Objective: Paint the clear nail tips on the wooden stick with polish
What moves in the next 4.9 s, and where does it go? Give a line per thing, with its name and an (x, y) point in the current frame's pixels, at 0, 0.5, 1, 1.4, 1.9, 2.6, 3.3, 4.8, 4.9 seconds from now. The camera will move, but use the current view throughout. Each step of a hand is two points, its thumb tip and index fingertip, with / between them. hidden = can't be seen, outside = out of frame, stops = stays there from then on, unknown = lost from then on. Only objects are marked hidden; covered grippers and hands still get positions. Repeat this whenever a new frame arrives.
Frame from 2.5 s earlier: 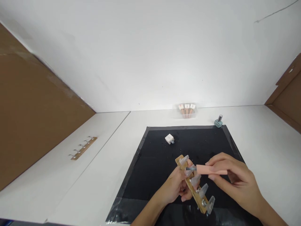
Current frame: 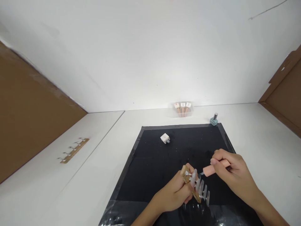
wooden stick with clear nail tips: (194, 185) (193, 189) (191, 193) (187, 193) (182, 189) (189, 190) stops
pink-handled nail polish brush: (215, 168) (211, 176) (211, 168) (204, 167) (197, 169) (217, 161) (213, 167) (212, 167) (207, 172)
left hand: (198, 177)/(193, 183) (196, 176)/(191, 182) (191, 172)/(191, 182) (187, 170)/(188, 192) (179, 167)/(182, 175) (190, 177)/(187, 181) (192, 178)/(188, 181) (189, 169)/(190, 177) (189, 168)/(190, 175)
right hand: (209, 160)/(217, 175) (208, 162)/(216, 177) (208, 159)/(213, 173) (202, 162)/(199, 167) (199, 169)/(190, 168) (216, 157)/(212, 161) (208, 158)/(212, 171) (209, 159)/(208, 170) (207, 161)/(205, 171)

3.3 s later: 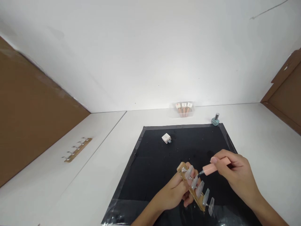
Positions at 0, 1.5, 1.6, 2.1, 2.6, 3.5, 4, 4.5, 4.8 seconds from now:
wooden stick with clear nail tips: (193, 186) (193, 189) (193, 188) (194, 188) (192, 190) (197, 197) (196, 192) (195, 187) (188, 179)
pink-handled nail polish brush: (215, 166) (215, 166) (210, 171) (212, 166) (215, 165) (209, 175) (217, 159) (211, 157) (212, 157)
left hand: (194, 177)/(190, 181) (191, 169)/(192, 176) (191, 168)/(192, 175) (193, 167)/(193, 177) (191, 169)/(192, 178) (200, 173)/(199, 189) (191, 165)/(198, 179) (190, 163)/(196, 176) (184, 167)/(189, 161)
right hand: (210, 157)/(214, 171) (211, 158)/(210, 170) (209, 160)/(207, 171) (210, 157)/(210, 170) (212, 156)/(213, 169) (208, 160)/(212, 174) (214, 149)/(212, 158) (212, 151)/(210, 156) (213, 149)/(211, 156)

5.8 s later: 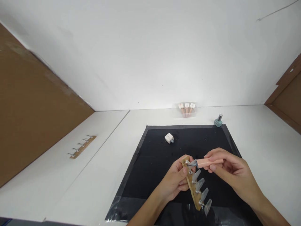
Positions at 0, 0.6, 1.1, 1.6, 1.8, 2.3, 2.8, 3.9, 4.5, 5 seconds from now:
wooden stick with clear nail tips: (194, 184) (194, 184) (194, 184) (195, 184) (195, 183) (197, 178) (197, 178) (201, 189) (201, 184) (202, 188)
pink-handled nail polish brush: (208, 162) (204, 164) (217, 157) (218, 167) (218, 165) (218, 166) (216, 171) (219, 158) (217, 164) (214, 170)
left hand: (188, 167)/(191, 165) (188, 163)/(189, 167) (195, 161)/(192, 170) (197, 165)/(194, 170) (197, 168)/(195, 172) (198, 169)/(197, 172) (198, 171)/(198, 174) (194, 163)/(190, 168) (193, 169)/(194, 172) (193, 169)/(194, 173)
right hand: (209, 165)/(208, 165) (209, 167)/(204, 176) (218, 157)/(215, 158) (216, 160)/(213, 168) (217, 161)/(217, 172) (218, 159)/(220, 172) (218, 162)/(218, 175) (219, 152)/(216, 160) (214, 162)/(215, 170) (213, 164)/(214, 171)

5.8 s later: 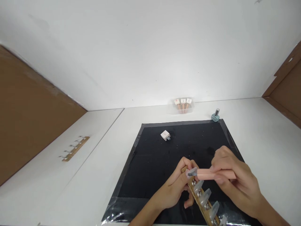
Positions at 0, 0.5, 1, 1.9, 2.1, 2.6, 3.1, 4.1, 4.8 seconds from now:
wooden stick with clear nail tips: (201, 198) (197, 199) (195, 201) (188, 193) (188, 195) (194, 200) (194, 201) (195, 203) (190, 205)
pink-handled nail polish brush: (214, 174) (216, 171) (213, 170) (198, 169) (200, 169) (212, 168) (214, 169) (213, 172) (215, 169)
left hand: (192, 169)/(190, 174) (189, 166)/(189, 172) (186, 166)/(187, 171) (182, 161)/(185, 168) (182, 161)/(184, 170) (186, 165)/(185, 171) (188, 168)/(187, 173) (188, 171)/(187, 176) (183, 169)/(183, 175)
right hand: (214, 169)/(213, 177) (214, 166)/(213, 177) (216, 171)/(209, 168) (207, 173)/(192, 181) (209, 171)/(196, 178) (210, 164)/(205, 167) (212, 164)/(205, 170) (215, 164)/(209, 170) (215, 163)/(210, 171)

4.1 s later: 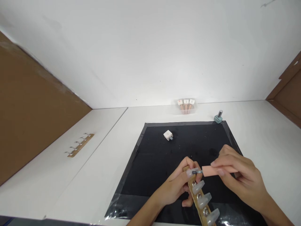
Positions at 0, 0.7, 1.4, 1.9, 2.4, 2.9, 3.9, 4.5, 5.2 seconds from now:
wooden stick with clear nail tips: (199, 200) (195, 201) (201, 199) (200, 198) (194, 168) (191, 171) (168, 169) (164, 167) (171, 170)
pink-handled nail polish brush: (217, 170) (219, 168) (220, 169) (223, 153) (202, 152) (201, 154) (210, 166) (199, 172) (223, 165)
left hand: (193, 168)/(191, 174) (188, 167)/(187, 173) (198, 171)/(194, 174) (190, 165)/(189, 171) (183, 163)/(180, 163) (205, 179)/(201, 169) (191, 176)/(186, 173) (186, 174)/(181, 173) (195, 183)/(190, 180)
right hand: (220, 163)/(214, 168) (219, 162)/(215, 169) (219, 162)/(216, 173) (224, 146)/(221, 152) (201, 148)/(197, 151) (202, 149)/(194, 153) (212, 161)/(204, 162) (201, 172)/(191, 172) (227, 163)/(220, 168)

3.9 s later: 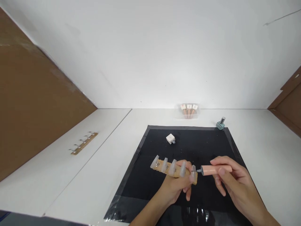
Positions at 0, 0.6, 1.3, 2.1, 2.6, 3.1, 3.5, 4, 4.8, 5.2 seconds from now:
wooden stick with clear nail tips: (174, 170) (171, 169) (177, 172) (181, 176) (183, 178) (185, 179) (186, 179) (186, 179) (180, 172) (180, 172)
pink-handled nail polish brush: (214, 169) (205, 174) (227, 168) (224, 178) (226, 178) (226, 177) (222, 175) (221, 178) (225, 179) (222, 171)
left hand: (197, 178)/(190, 176) (192, 176)/(186, 175) (200, 185)/(194, 183) (207, 198)/(200, 192) (205, 195)/(203, 193) (205, 195)/(204, 193) (204, 197)/(204, 191) (203, 199)/(202, 192) (203, 194)/(194, 188) (203, 194)/(193, 188)
right hand: (216, 165)/(209, 165) (206, 175)/(198, 174) (231, 167)/(224, 171) (225, 172)/(220, 180) (223, 174)/(221, 186) (220, 173)/(220, 186) (218, 173)/(222, 187) (217, 173)/(220, 186) (226, 178)/(218, 180) (224, 176)/(216, 180)

